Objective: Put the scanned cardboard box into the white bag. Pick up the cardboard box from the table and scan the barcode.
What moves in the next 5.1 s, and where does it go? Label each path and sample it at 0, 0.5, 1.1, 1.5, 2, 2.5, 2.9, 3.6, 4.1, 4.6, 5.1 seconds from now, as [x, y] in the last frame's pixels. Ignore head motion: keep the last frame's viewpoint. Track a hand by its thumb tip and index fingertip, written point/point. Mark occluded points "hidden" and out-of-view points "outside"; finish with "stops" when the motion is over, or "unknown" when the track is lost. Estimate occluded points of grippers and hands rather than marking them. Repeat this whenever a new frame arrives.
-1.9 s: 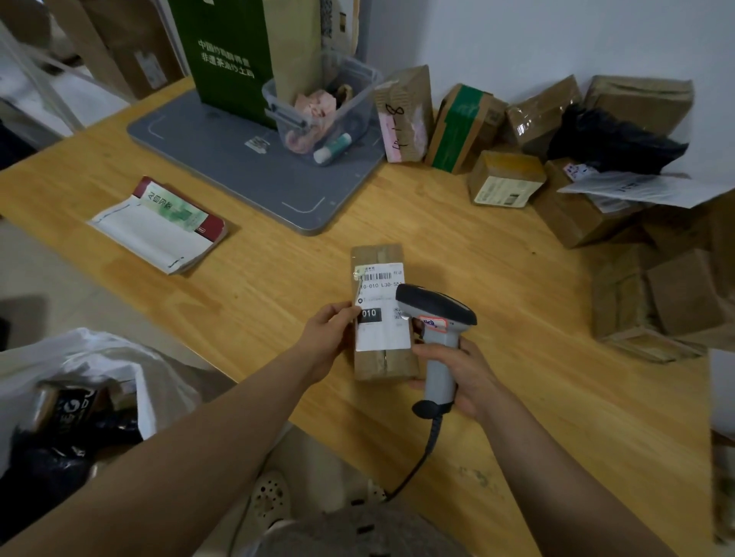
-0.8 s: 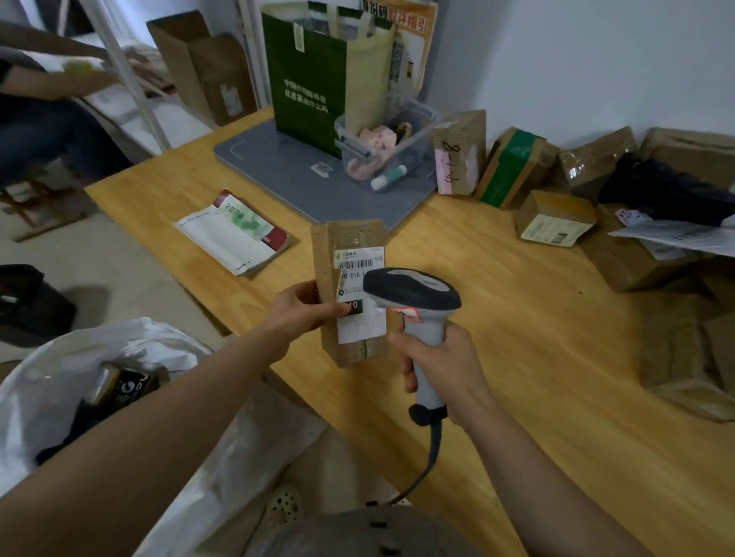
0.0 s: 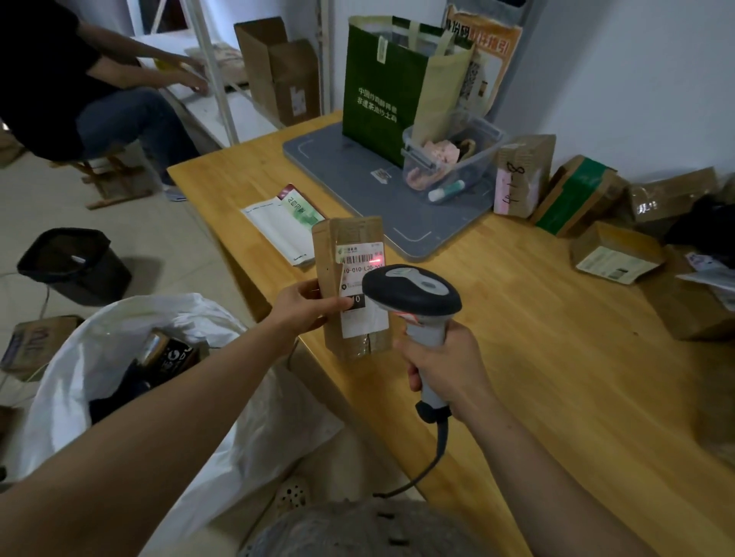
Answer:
grey handheld barcode scanner: [423, 322] [408, 309] [247, 313] [177, 303] [141, 326] [160, 328] [204, 313] [582, 308] [610, 279] [578, 281] [623, 315]
narrow cardboard box with 010 label: [353, 287] [326, 289] [201, 333] [180, 349] [164, 357] [149, 349] stops
cardboard box with pink tape: [523, 176] [523, 176] [523, 176] [523, 176] [523, 176] [523, 176] [523, 176] [523, 176] [523, 176] [537, 177] [542, 234]
large white woven bag: [167, 402] [167, 402] [167, 402] [164, 425] [157, 416] [165, 426] [170, 404] stops
left hand: [351, 297]/[334, 280] [311, 303]/[309, 307] [135, 329]/[152, 350] [88, 346]/[57, 351] [29, 342]/[34, 345] [19, 353]/[30, 349] [140, 319]/[113, 296] [454, 273]/[458, 241] [547, 207]/[521, 198] [552, 175]/[533, 151] [518, 261]/[533, 201]
right hand: [393, 339]/[404, 342] [374, 312]/[385, 310] [202, 331]/[238, 322] [161, 333]/[186, 321] [138, 348]/[159, 330] [146, 351]/[173, 340] [181, 314]/[194, 321] [556, 287]/[556, 291] [578, 269]/[581, 266] [553, 272]/[553, 270] [588, 305]/[593, 303]

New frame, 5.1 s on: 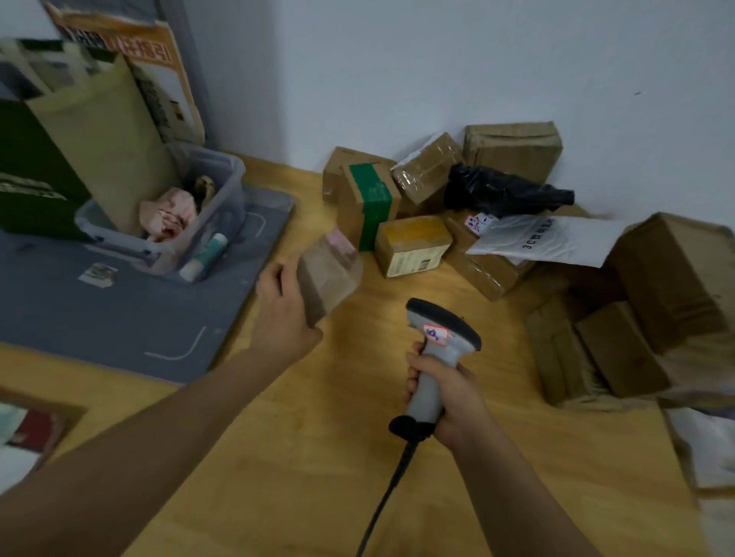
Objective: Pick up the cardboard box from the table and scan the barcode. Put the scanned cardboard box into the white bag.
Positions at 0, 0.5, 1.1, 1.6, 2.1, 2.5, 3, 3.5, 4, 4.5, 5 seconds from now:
grey handheld barcode scanner: [438, 356] [466, 461] [463, 502] outside outside outside outside outside outside outside outside
cardboard box with pink tape: [328, 276] [369, 419] [334, 410] [252, 459] [161, 490] outside outside outside outside outside outside
left hand: [316, 327]/[293, 252] [356, 457]/[308, 407] [335, 505]/[283, 458] outside/[172, 543] outside outside outside outside outside outside outside
right hand: [402, 364]/[406, 352] [433, 468]/[438, 451] [424, 516]/[430, 502] outside outside outside outside outside outside outside outside

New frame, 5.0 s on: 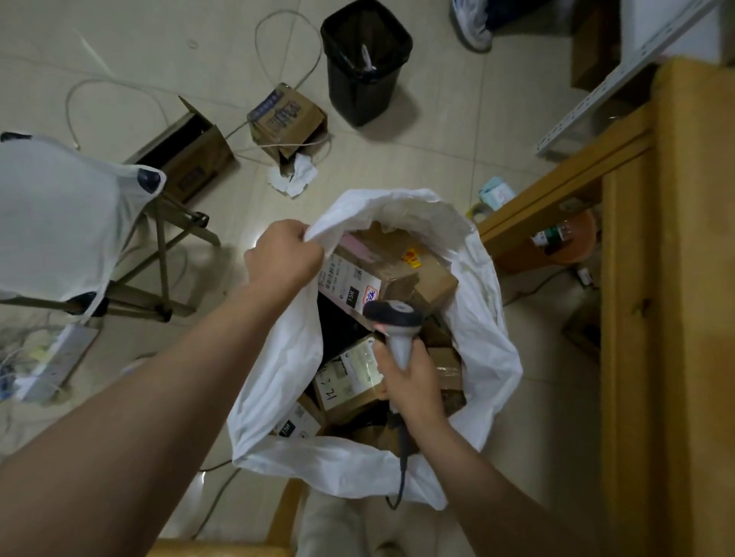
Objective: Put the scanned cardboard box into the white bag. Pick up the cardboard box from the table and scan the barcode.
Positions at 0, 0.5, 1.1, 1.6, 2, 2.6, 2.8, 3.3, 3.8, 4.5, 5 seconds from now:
grey handheld barcode scanner: [396, 331] [461, 356] outside hidden hidden hidden hidden outside outside hidden hidden
large white woven bag: [373, 345] [383, 378] stops
left hand: [312, 249]/[319, 249] [352, 283]/[329, 230] outside unknown
right hand: [375, 340]/[386, 346] [433, 354]/[437, 362] outside unknown

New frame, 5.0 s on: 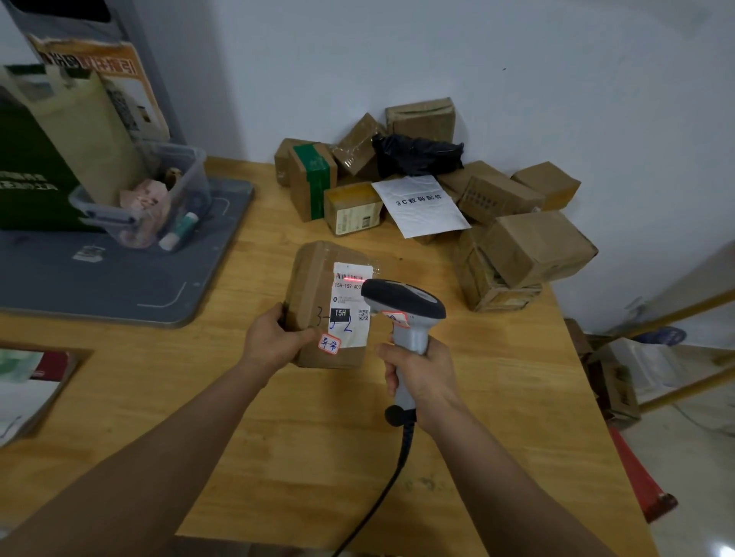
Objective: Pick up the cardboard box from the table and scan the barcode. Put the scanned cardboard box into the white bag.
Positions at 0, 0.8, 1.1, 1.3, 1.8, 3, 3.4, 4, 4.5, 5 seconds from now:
grey handheld barcode scanner: [408, 328] [323, 337] [147, 436] [38, 534] [49, 497] [614, 354] [605, 352] [593, 343] [560, 309] [519, 307]
cardboard box with handwritten numbers: [330, 304] [189, 314] outside outside outside hidden hidden hidden hidden hidden
cardboard box with 122 label: [536, 247] [536, 247] hidden hidden hidden [541, 243] [521, 249] [504, 250] [501, 239] [372, 245]
left hand: [324, 332]/[301, 312] [204, 338]/[193, 344] outside outside outside [565, 272]/[557, 228] [511, 267]/[527, 239] [478, 294]/[483, 251] [499, 299]/[475, 236] [349, 253]/[318, 254]
right hand: [376, 348]/[388, 351] [292, 360]/[306, 364] [115, 481]/[135, 470] outside [15, 553]/[24, 540] [581, 344]/[582, 351] [575, 345]/[577, 349] [563, 333]/[569, 345] [534, 308]/[537, 318] [497, 309]/[499, 314]

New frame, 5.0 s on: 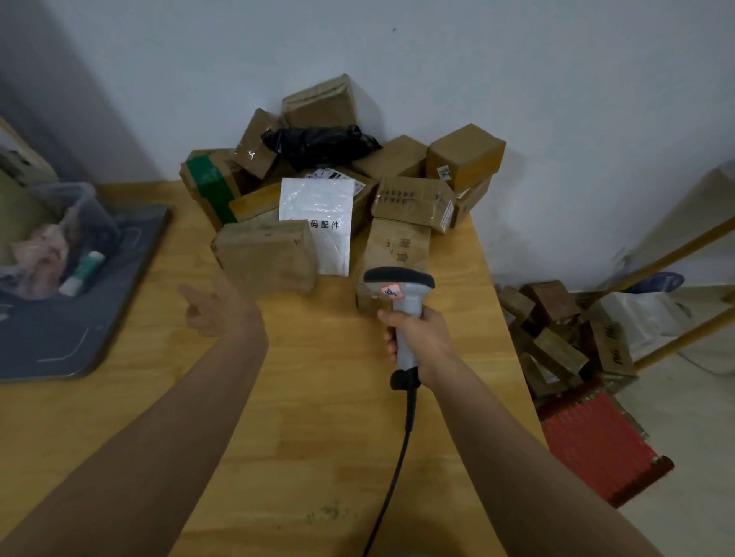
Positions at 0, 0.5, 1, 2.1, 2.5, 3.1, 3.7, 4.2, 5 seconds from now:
grey handheld barcode scanner: [404, 308] [370, 308] [342, 317] [182, 373] [104, 391] [15, 444] outside outside outside
cardboard box with 122 label: [265, 257] [252, 262] [213, 300] [75, 360] [19, 397] outside outside outside outside
left hand: [213, 279]/[188, 283] [268, 293]/[282, 224] [215, 339]/[200, 327] [118, 390]/[98, 371] [72, 422]/[32, 403] [2, 480]/outside outside outside outside
right hand: [378, 314]/[385, 319] [347, 320]/[355, 324] [319, 330]/[325, 334] [143, 408]/[156, 401] [57, 436]/[76, 425] outside outside outside outside

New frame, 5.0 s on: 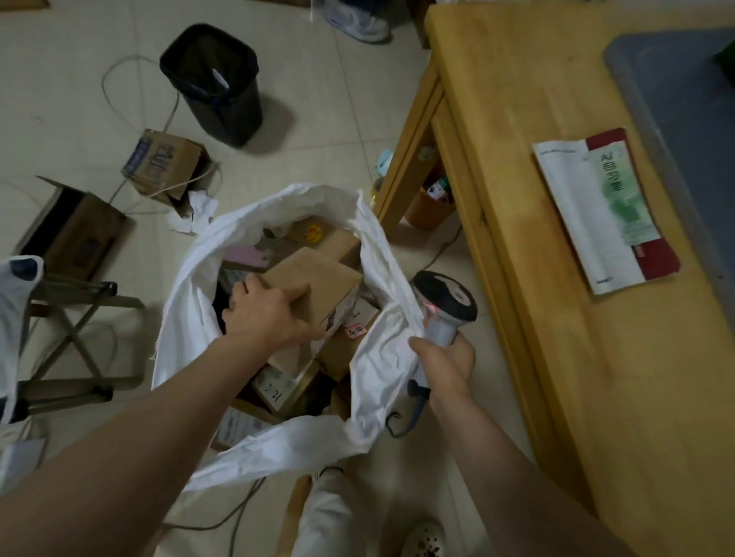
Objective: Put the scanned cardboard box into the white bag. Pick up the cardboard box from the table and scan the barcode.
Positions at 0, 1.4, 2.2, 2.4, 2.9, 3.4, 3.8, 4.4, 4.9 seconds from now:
grey handheld barcode scanner: [441, 318] [544, 320] [613, 413] outside outside outside outside outside outside
cardboard box with 122 label: [308, 299] [406, 301] [431, 330] [437, 360] hidden hidden hidden hidden hidden
large white woven bag: [287, 333] [330, 303] [326, 338] [326, 338] hidden hidden hidden hidden hidden
left hand: [327, 328]/[305, 279] [407, 342]/[415, 292] [400, 333]/[415, 291] [569, 361]/[588, 298] outside outside outside outside outside
right hand: [408, 341]/[426, 331] [493, 347]/[488, 310] [555, 417]/[562, 408] [709, 480]/[677, 480] outside outside outside outside outside

